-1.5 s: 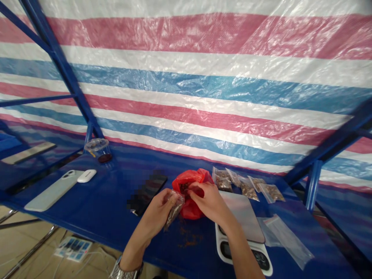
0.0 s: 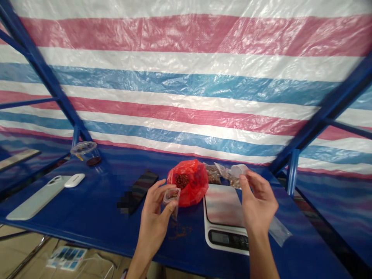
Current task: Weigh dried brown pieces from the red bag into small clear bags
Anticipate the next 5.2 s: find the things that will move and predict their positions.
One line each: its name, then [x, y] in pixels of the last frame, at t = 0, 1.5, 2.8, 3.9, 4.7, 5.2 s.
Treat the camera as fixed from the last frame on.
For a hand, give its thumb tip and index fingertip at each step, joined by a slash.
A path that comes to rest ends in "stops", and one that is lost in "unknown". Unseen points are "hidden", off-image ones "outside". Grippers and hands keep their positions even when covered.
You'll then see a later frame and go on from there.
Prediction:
small clear zip bag: [172, 203] [233, 201] [187, 181] [209, 186] stops
small clear scoop cup: [238, 172] [250, 181] hidden hidden hidden hidden
left hand: [174, 198]/[166, 183] [211, 198]/[215, 193] [184, 185]/[174, 174] [198, 185]/[193, 181] [199, 185]/[196, 183] [200, 185]/[199, 185]
right hand: [241, 177]/[246, 173] [254, 184]/[256, 183] [194, 191]/[189, 185] [209, 181]/[207, 187] [208, 181]/[202, 184] [206, 181]/[201, 187]

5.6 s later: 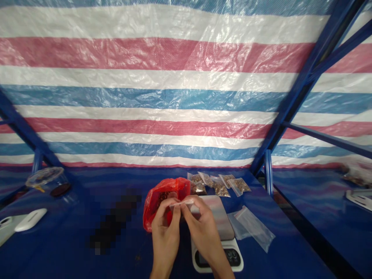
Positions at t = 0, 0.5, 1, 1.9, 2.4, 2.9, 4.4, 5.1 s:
small clear zip bag: [183, 208] [185, 213] [229, 187] [226, 187] [226, 192] stops
small clear zip bag: [239, 225] [239, 225] [239, 225] [238, 222] [238, 220] [243, 220] [188, 261] [144, 210]
left hand: [180, 204]/[179, 203] [181, 210]/[181, 211] [169, 201]/[173, 196] [169, 201]/[174, 202] [165, 203]/[171, 204] [210, 218]/[206, 206] [193, 250]/[192, 219] [155, 208]/[151, 207]
right hand: [181, 202]/[179, 207] [185, 205]/[183, 212] [236, 192]/[237, 186] [237, 205]/[226, 191] [248, 218]/[246, 208] [243, 205]/[237, 194] [199, 241]/[191, 248] [176, 200]/[168, 196]

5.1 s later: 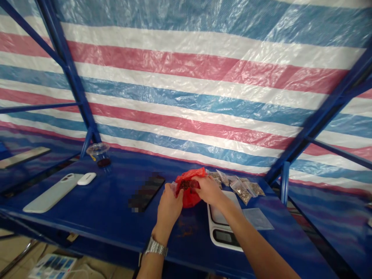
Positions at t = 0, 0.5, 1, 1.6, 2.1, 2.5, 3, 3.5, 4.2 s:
red plastic bag of dried pieces: [189, 188] [191, 192] [194, 198] [193, 197] [194, 197] [196, 192] stops
small clear zip bag: [174, 187] [174, 190] [177, 193] [175, 190] [174, 190] [174, 187] [183, 187] [193, 194] [189, 194]
small clear scoop cup: [193, 184] [194, 189] [196, 194] [194, 192] [196, 193] [196, 187] [198, 183] [201, 191] [197, 188]
left hand: [180, 189]/[175, 188] [182, 191]/[175, 182] [182, 195]/[186, 193] [186, 188]/[185, 185] [186, 187]/[185, 186] [179, 185]/[176, 177] [190, 190]/[187, 175] [194, 196]/[194, 178] [196, 196]/[195, 182]
right hand: [197, 187]/[189, 183] [200, 199]/[182, 191] [197, 198]/[187, 189] [196, 199]/[185, 190] [199, 200]/[186, 190] [197, 191]/[194, 183] [201, 190]/[195, 181] [198, 198]/[195, 186] [201, 193]/[192, 184]

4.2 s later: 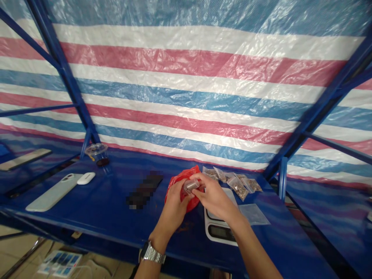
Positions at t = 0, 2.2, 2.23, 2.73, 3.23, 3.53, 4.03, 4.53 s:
small clear zip bag: [185, 191] [165, 192] [165, 192] [167, 194] [164, 187] [161, 182] [171, 192] [172, 190]
small clear scoop cup: [192, 185] [188, 191] [188, 191] [186, 192] [194, 191] [192, 194] [188, 184] hidden
left hand: [191, 194]/[191, 180] [173, 198]/[172, 191] [174, 198]/[173, 191] [177, 199]/[177, 194] unknown
right hand: [196, 190]/[187, 182] [190, 196]/[187, 189] [190, 196]/[186, 189] [189, 196]/[184, 192] [191, 195]/[187, 191] [191, 204]/[187, 202] [191, 188]/[187, 182] [192, 185]/[185, 180]

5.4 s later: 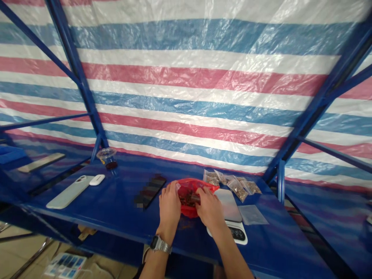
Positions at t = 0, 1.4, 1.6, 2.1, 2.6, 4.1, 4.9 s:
small clear zip bag: [177, 187] [173, 191] [172, 191] [178, 188] [189, 195] [190, 195] [191, 194]
small clear scoop cup: hidden [193, 202] [193, 200] [197, 188] [197, 190] [195, 192] [198, 190]
left hand: [174, 189]/[177, 183] [184, 197]/[183, 192] [181, 192]/[178, 189] [184, 187]/[180, 180] [191, 198]/[193, 182] [197, 197]/[192, 179] [200, 196]/[194, 175]
right hand: [199, 202]/[195, 194] [194, 207]/[190, 200] [195, 205]/[191, 198] [200, 194]/[197, 186] [200, 194]/[196, 186] [201, 196]/[189, 183] [202, 193]/[194, 182]

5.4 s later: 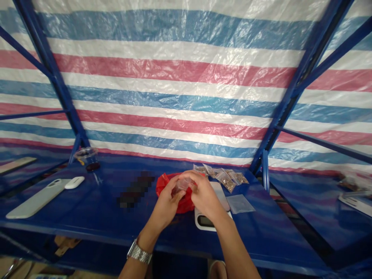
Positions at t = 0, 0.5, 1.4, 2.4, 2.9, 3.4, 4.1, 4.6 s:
small clear zip bag: [177, 190] [175, 186] hidden [163, 208] [161, 213] [149, 187] [155, 182] [173, 184]
small clear scoop cup: [184, 184] [183, 179] [183, 188] [179, 195] [178, 195] [182, 188] [184, 175] [182, 179]
right hand: [192, 189]/[177, 180] [191, 181]/[181, 171] [191, 193]/[180, 184] [186, 200]/[177, 192] [185, 202]/[177, 193] [186, 194]/[180, 186] [188, 181]/[183, 173] [188, 186]/[179, 178]

